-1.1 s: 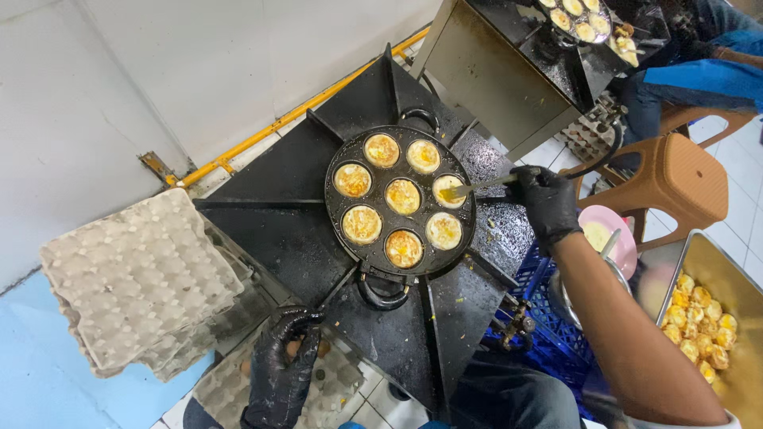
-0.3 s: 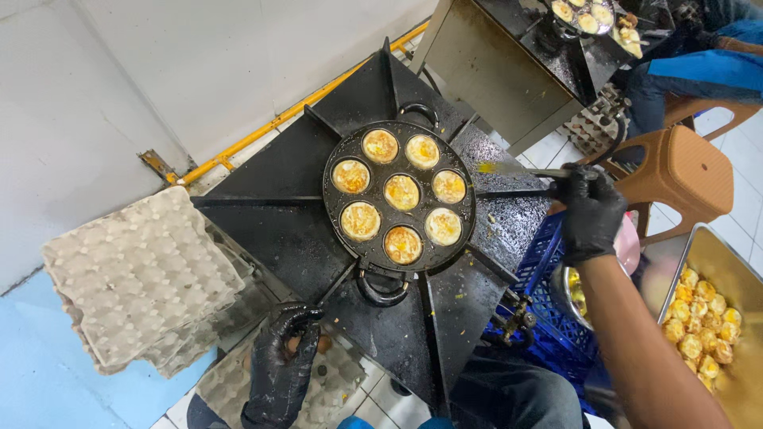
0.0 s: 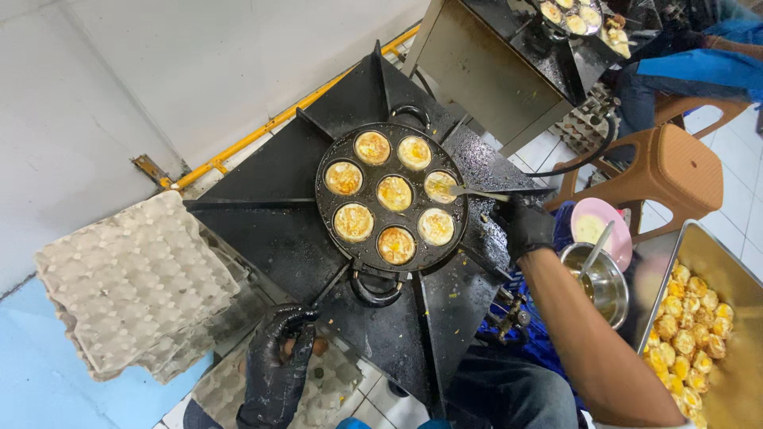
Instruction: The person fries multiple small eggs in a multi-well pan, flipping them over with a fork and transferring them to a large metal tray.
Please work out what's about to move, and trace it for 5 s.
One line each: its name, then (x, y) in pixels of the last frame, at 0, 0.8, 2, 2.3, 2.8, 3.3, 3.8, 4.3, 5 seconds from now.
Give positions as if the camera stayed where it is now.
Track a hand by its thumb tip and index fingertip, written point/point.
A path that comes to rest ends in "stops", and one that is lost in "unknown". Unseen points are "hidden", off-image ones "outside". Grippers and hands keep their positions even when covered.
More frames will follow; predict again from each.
metal fork: (479, 193) (487, 212) (472, 225) (471, 211) (462, 227) (447, 227) (435, 234) (474, 287) (518, 316)
left hand: (311, 332)/(311, 314) (312, 332)/(312, 315) (309, 331)/(310, 315) (313, 340)/(316, 324) (386, 375)/(388, 360) (388, 393)/(391, 381) (369, 394)/(371, 380) (449, 424)/(454, 416) (445, 320)/(445, 320)
right hand: (506, 202)/(505, 197) (540, 208)/(530, 210) (520, 226)/(512, 224) (512, 220)/(503, 219) (494, 227)/(486, 230) (486, 229)/(479, 223) (468, 230)/(464, 236) (507, 328)/(500, 319) (532, 360)/(530, 352)

